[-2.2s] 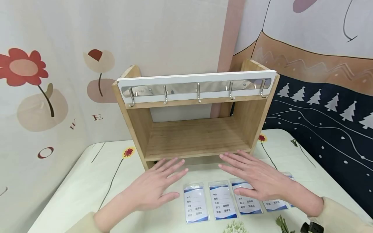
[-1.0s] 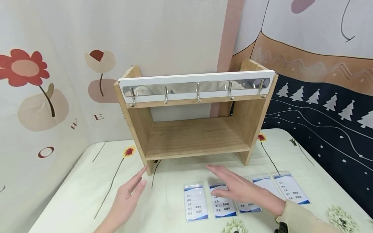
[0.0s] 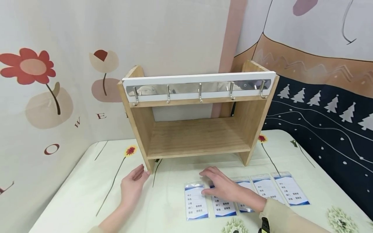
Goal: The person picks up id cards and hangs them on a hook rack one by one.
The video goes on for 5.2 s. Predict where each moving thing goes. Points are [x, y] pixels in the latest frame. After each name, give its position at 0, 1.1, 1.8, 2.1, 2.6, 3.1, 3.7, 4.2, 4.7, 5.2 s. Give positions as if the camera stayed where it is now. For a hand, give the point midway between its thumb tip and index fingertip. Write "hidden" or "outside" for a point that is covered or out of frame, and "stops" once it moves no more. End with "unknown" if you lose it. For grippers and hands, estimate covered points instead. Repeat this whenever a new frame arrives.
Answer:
blue and white ID card in clear sleeve: [196, 201] [196, 201] [196, 201] [196, 201] [196, 200] [190, 184] [187, 165] [181, 149] [175, 139] [169, 133]
right hand: [195, 184] [194, 190] [194, 190] [193, 190] [191, 187] [187, 171] [185, 156] [181, 140] [175, 131] [168, 124]

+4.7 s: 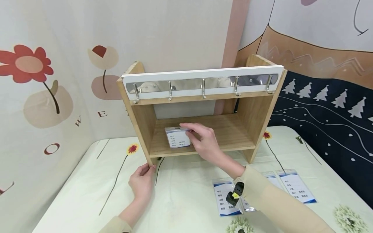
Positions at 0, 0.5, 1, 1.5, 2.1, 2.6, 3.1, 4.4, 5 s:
blue and white ID card in clear sleeve: [178, 137] [170, 132] [160, 127] [148, 121] [139, 120] [138, 119] [141, 121] stops
right hand: [178, 130] [170, 123] [160, 118] [149, 111] [140, 109] [137, 105] [138, 106] [165, 131] [193, 154]

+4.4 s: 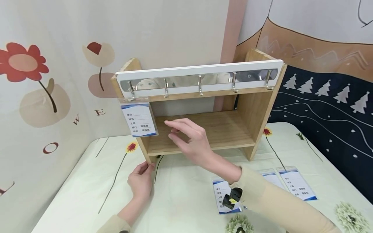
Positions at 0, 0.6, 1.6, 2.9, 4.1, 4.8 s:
blue and white ID card in clear sleeve: [223, 197] [223, 197] [223, 197] [224, 196] [215, 183] [207, 173]
right hand: [162, 129] [191, 153] [217, 174] [221, 182] [212, 167] [207, 160]

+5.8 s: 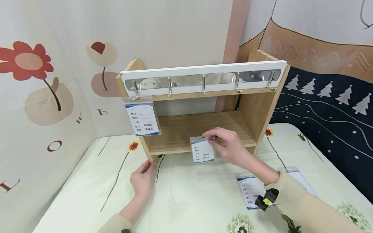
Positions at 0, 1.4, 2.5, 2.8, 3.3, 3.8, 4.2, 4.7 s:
blue and white ID card in clear sleeve: [202, 150] [181, 120] [172, 116] [171, 118] [172, 120] [172, 120] [172, 116] [172, 116]
right hand: [201, 140] [180, 109] [170, 97] [168, 97] [169, 97] [170, 97] [171, 96] [179, 104]

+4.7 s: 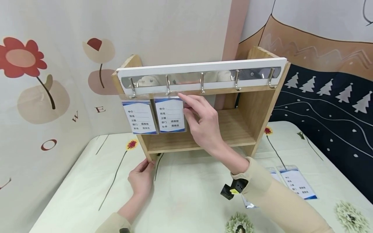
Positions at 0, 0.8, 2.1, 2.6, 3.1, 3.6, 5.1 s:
blue and white ID card in clear sleeve: [248, 204] [248, 204] [248, 204] [248, 204] [248, 204] [250, 191] [251, 191]
right hand: [177, 102] [208, 137] [241, 163] [242, 172] [243, 174] stops

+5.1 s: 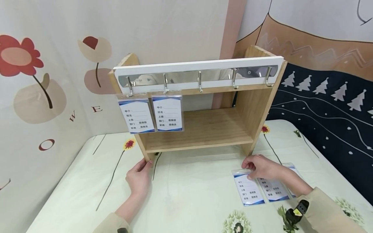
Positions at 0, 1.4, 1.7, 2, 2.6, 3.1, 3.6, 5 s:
blue and white ID card in clear sleeve: [248, 188] [249, 188] [249, 188] [248, 188] [244, 185] [242, 182] [240, 180] [232, 165]
right hand: [240, 175] [240, 174] [240, 173] [239, 173] [236, 170] [234, 168] [234, 166] [229, 156]

